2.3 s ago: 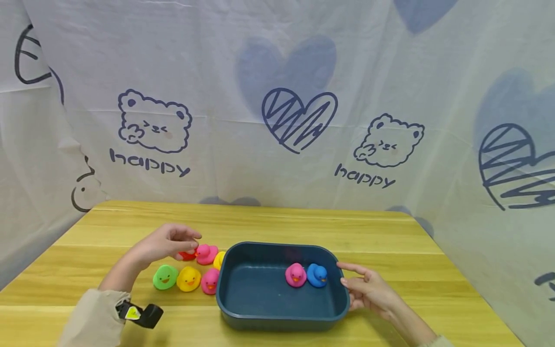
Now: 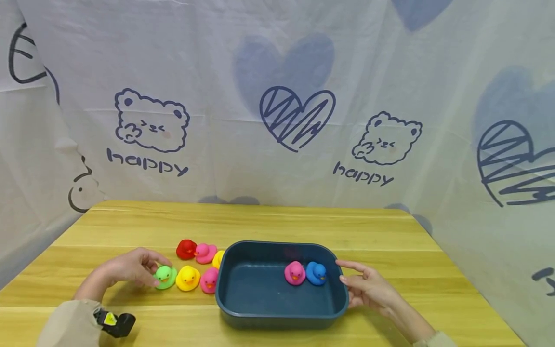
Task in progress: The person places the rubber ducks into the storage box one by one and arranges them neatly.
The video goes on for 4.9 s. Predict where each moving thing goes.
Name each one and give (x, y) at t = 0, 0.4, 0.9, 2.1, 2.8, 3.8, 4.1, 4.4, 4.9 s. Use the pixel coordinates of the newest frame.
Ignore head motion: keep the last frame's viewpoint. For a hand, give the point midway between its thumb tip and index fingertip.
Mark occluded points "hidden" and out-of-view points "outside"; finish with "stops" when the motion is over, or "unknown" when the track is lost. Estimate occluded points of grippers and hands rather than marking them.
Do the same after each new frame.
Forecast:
green rubber duck: (165, 277) (165, 277) (167, 268) (194, 248) (223, 246) (259, 255) (265, 253) (273, 247) (279, 252)
left hand: (171, 270) (172, 271) (172, 264) (202, 246) (229, 244) (262, 254) (268, 249) (275, 245) (280, 250)

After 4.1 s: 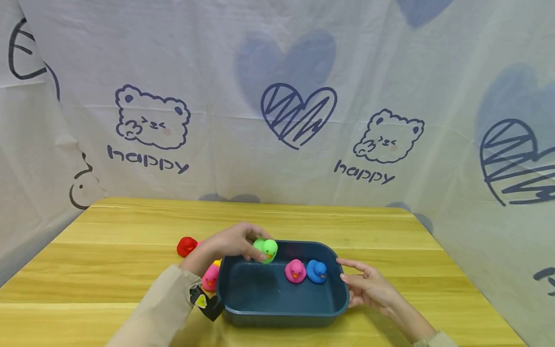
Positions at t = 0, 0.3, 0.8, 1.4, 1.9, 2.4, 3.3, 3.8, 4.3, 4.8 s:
green rubber duck: (266, 251) (274, 245) (280, 250) (277, 255) (284, 247) (280, 253) (277, 265) (275, 269) stops
left hand: (269, 247) (276, 243) (280, 248) (279, 251) (284, 244) (280, 250) (276, 261) (273, 265) (270, 258) (270, 246)

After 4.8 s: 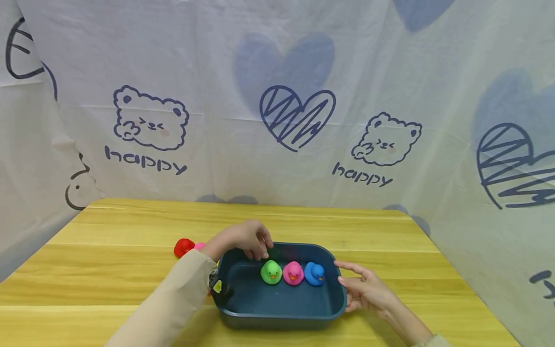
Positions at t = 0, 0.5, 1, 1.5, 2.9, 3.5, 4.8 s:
yellow rubber duck: (184, 276) (184, 276) (184, 276) (184, 276) (184, 276) (185, 278) (186, 261)
left hand: (268, 248) (258, 241) (246, 239) (231, 242) (190, 260) (189, 268) (190, 257)

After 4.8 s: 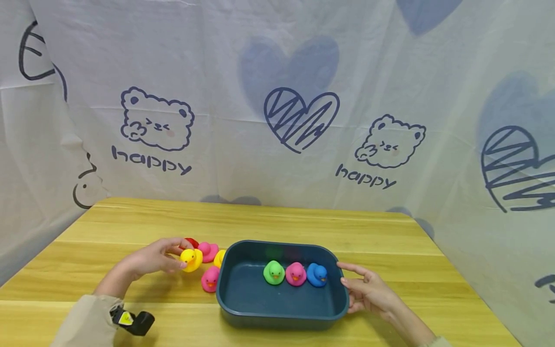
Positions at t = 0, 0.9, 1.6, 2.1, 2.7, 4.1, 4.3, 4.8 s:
yellow rubber duck: (191, 259) (210, 249) (235, 244) (252, 248) (259, 258) (249, 270) stops
left hand: (194, 256) (214, 243) (236, 236) (247, 239) (255, 250) (249, 250) (246, 245) (232, 242)

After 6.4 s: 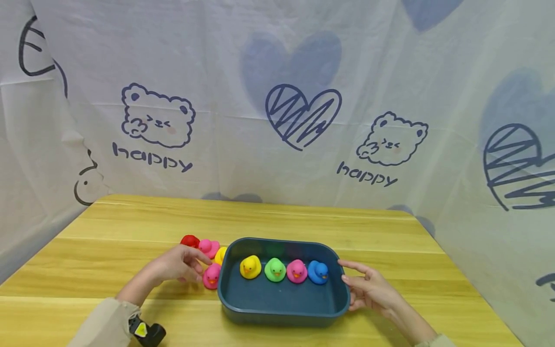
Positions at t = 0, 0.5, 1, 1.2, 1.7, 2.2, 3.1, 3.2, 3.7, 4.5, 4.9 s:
pink rubber duck: (212, 277) (213, 277) (211, 274) (210, 270) (208, 250) (219, 241) (274, 261) (279, 264) (298, 274) (310, 290) (315, 297)
left hand: (210, 267) (217, 268) (217, 267) (214, 263) (213, 246) (227, 238) (274, 255) (278, 258) (295, 265) (306, 278) (309, 284)

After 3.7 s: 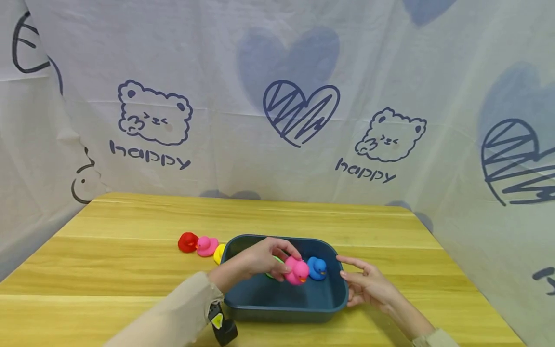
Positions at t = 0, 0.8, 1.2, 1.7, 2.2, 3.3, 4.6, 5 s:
pink rubber duck: (297, 271) (308, 287) (314, 293) (317, 295) (322, 295) stops
left hand: (293, 262) (305, 274) (307, 280) (307, 282) (310, 284) (299, 257) (256, 239) (237, 231)

